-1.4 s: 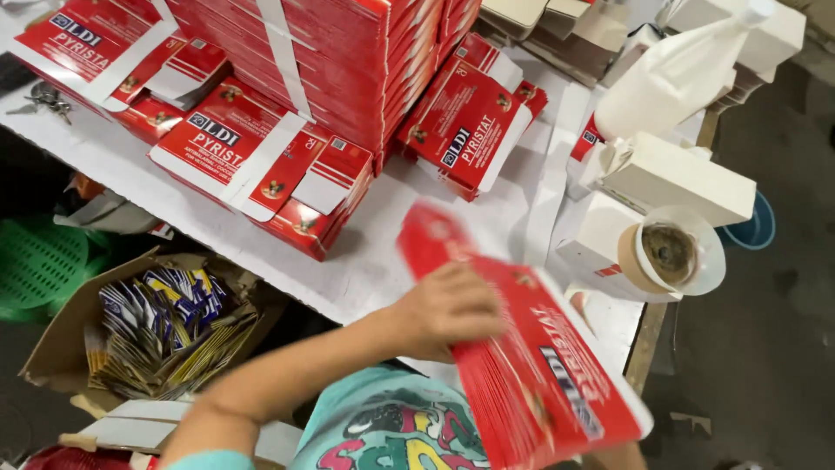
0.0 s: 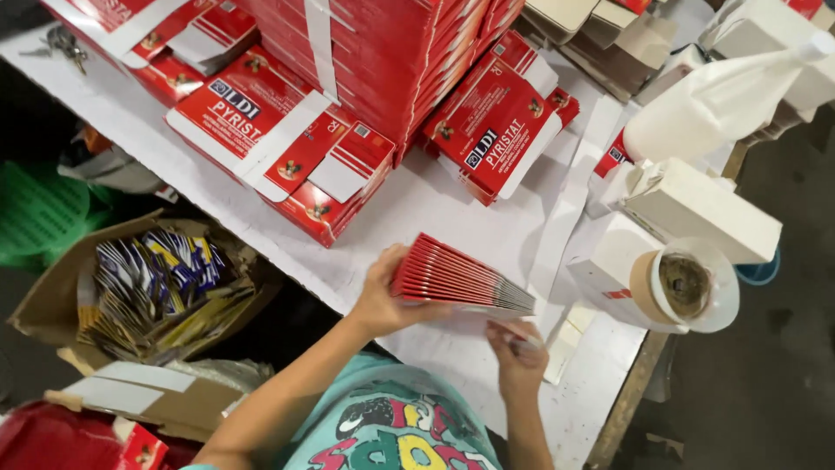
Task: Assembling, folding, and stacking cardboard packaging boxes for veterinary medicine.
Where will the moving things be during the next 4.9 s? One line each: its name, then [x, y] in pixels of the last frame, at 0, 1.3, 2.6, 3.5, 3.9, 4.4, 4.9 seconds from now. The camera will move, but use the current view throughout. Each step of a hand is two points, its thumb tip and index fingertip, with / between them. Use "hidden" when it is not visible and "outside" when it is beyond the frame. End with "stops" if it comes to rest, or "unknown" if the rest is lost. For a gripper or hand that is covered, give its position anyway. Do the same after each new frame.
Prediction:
bunch of flat red cartons: [459, 281] [369, 268] [334, 270] [356, 266] [473, 320] [594, 362] [599, 371]
left hand: [444, 317]/[421, 251] [370, 295]/[357, 271] [346, 291]/[324, 254] [369, 291]/[339, 259] [456, 339]/[423, 316] [565, 408]/[561, 364] [616, 381]/[580, 319]
right hand: [489, 336]/[499, 329] [485, 243]/[499, 221] [475, 236]/[496, 201] [463, 278]/[470, 243] [534, 332]/[513, 284] [623, 352]/[593, 313] [628, 355]/[596, 304]

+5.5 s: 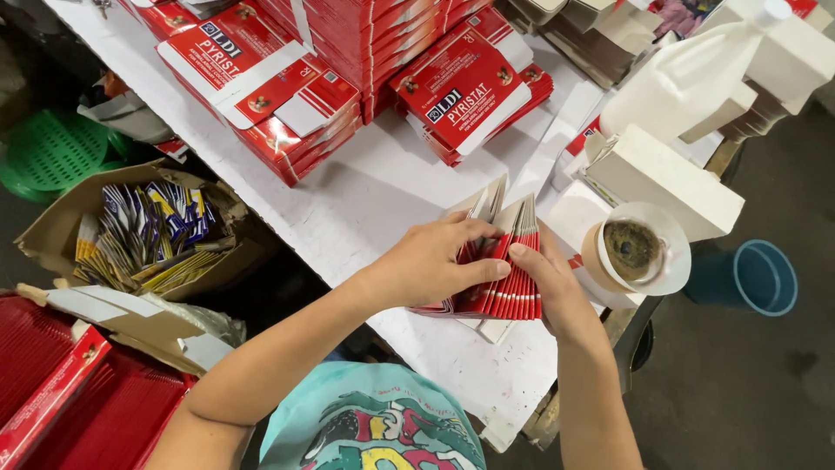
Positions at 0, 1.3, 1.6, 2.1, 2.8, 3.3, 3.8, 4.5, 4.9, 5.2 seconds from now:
bunch of flat red cartons: [498, 265] [507, 262] [508, 260] [515, 279] [547, 289] [542, 281] [532, 281] [487, 260] [484, 246] [484, 241]
small bunch of flat red cartons: hidden hidden hidden [441, 257] [526, 6] [485, 68] [486, 89] stops
single flat red carton: [55, 392] [55, 392] [55, 392] [55, 392] [55, 392] [55, 392] [55, 392] [55, 392] [55, 392] [40, 430]
left hand: [504, 272]/[496, 233] [495, 272]/[505, 209] [519, 277]/[509, 233] [442, 250]/[459, 223] [406, 37]/outside [423, 118]/[413, 103] [434, 215]/[435, 198] [511, 312]/[490, 222] [309, 283]/[286, 259] [110, 378]/[69, 375]
right hand: [521, 248]/[512, 214] [523, 247]/[513, 213] [525, 242]/[511, 215] [559, 267]/[570, 219] [595, 309]/[594, 278] [587, 308]/[587, 278] [581, 291]/[578, 258] [514, 248]/[529, 202] [531, 239]/[517, 211] [530, 227]/[517, 196]

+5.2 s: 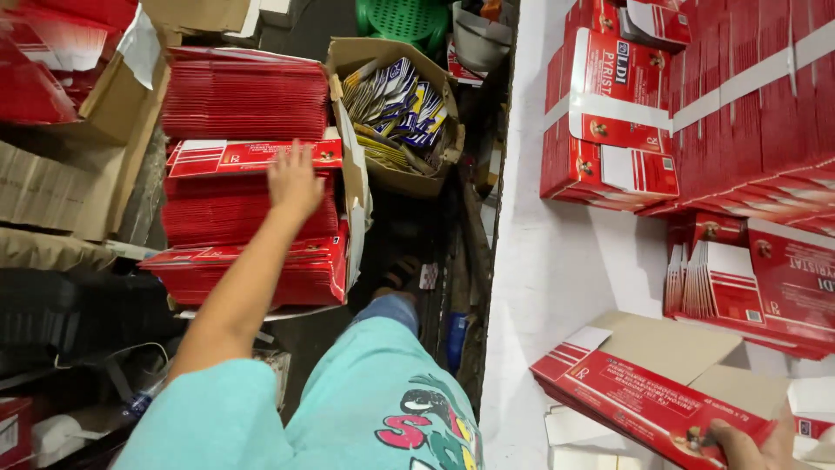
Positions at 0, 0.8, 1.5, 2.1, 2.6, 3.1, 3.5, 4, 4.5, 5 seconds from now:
bunch of flat red cartons: [659, 385] [634, 388] [615, 334] outside [749, 295] [701, 291] hidden hidden hidden hidden
thick stack of flat red cartons: [744, 307] [744, 307] [744, 307] [744, 307] [744, 307] [769, 279] [755, 281] [777, 321] [644, 306] [585, 327]
single flat red carton: [254, 157] [600, 294] hidden hidden hidden hidden hidden hidden hidden hidden
left hand: [324, 175]/[311, 149] [554, 316]/[574, 301] [617, 317]/[652, 283] outside [655, 218]/[665, 217] [607, 252]/[611, 255] [607, 242]/[613, 245] [620, 200]/[625, 207] [649, 208]/[632, 251] [577, 238]/[567, 263]
right hand: [723, 426]/[738, 392] [689, 423]/[724, 389] [610, 394]/[641, 405] outside [766, 325]/[746, 339] [761, 348]/[712, 331] [730, 332]/[700, 329] [718, 370]/[757, 398] [577, 350]/[650, 334] outside/[648, 435]

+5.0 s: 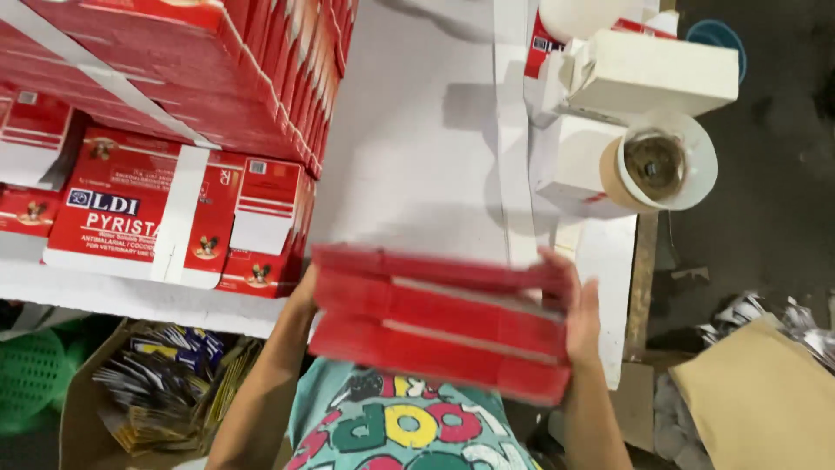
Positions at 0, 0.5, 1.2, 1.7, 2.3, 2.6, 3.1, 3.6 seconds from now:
thick stack of flat red cartons: [441, 320] [435, 323] [434, 344] [435, 338] [450, 289] [437, 259] [475, 269] [453, 253]
left hand: [337, 246]/[366, 250] [306, 272]/[342, 242] [293, 285]/[331, 267] [348, 247]/[372, 274] [302, 281]/[309, 231] [343, 302]/[288, 215] [382, 320]/[340, 206] [376, 316]/[315, 207]
right hand: [598, 279]/[547, 252] [623, 347]/[567, 286] [585, 324]/[548, 295] [448, 406]/[460, 290] [461, 333]/[468, 260] [473, 338]/[510, 259] [467, 311]/[480, 260] [468, 298]/[467, 271]

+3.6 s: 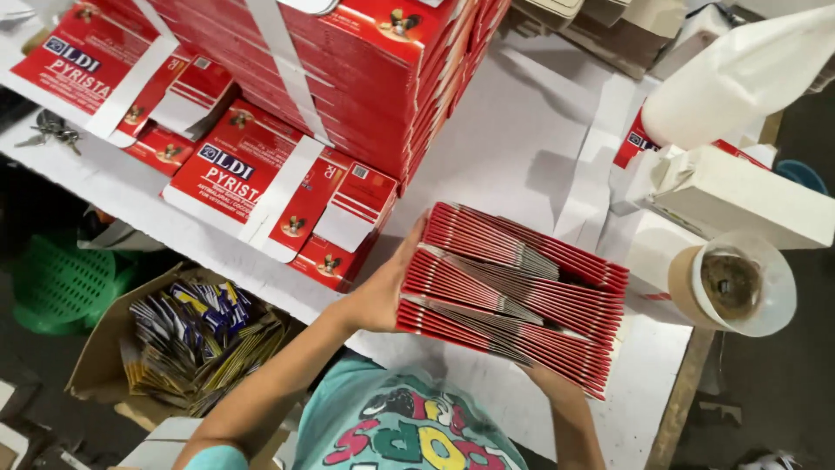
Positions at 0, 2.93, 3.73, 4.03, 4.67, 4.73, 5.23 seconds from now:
thick stack of flat red cartons: [511, 298] hidden hidden [230, 285] [371, 234] [395, 245] [490, 305]
white paper strip: hidden [497, 248] [488, 271] [521, 230] stops
right hand: [507, 346]/[515, 320] [439, 399]/[441, 354] [506, 221]/[522, 198] [501, 189]/[492, 169] [531, 341]/[515, 191] [544, 355]/[534, 213] [544, 394]/[580, 308]

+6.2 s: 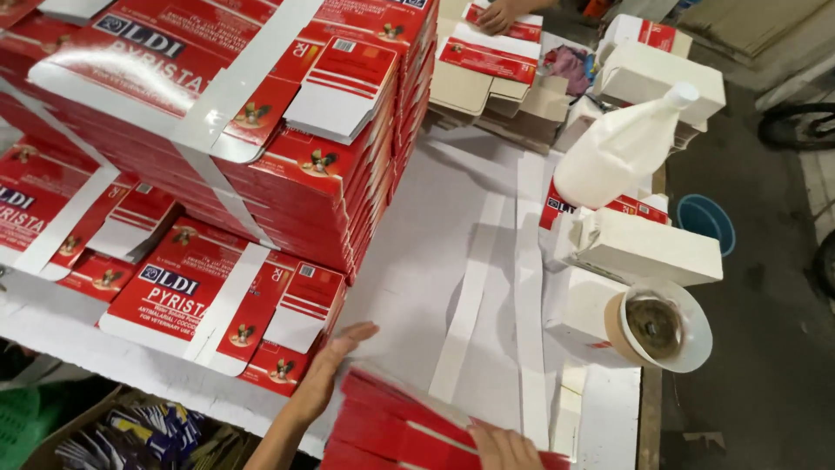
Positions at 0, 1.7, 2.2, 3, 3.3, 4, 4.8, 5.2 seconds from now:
thick stack of flat red cartons: [424, 428] [440, 445] [436, 451] [453, 454] [446, 438] [447, 437] [447, 459] [430, 449]
left hand: [337, 340]/[369, 330] [322, 398]/[352, 379] [349, 351]/[367, 372] [330, 390]/[359, 365] [331, 400]/[352, 365] [333, 405]/[355, 364] [355, 363]/[374, 381] [343, 370]/[363, 375]

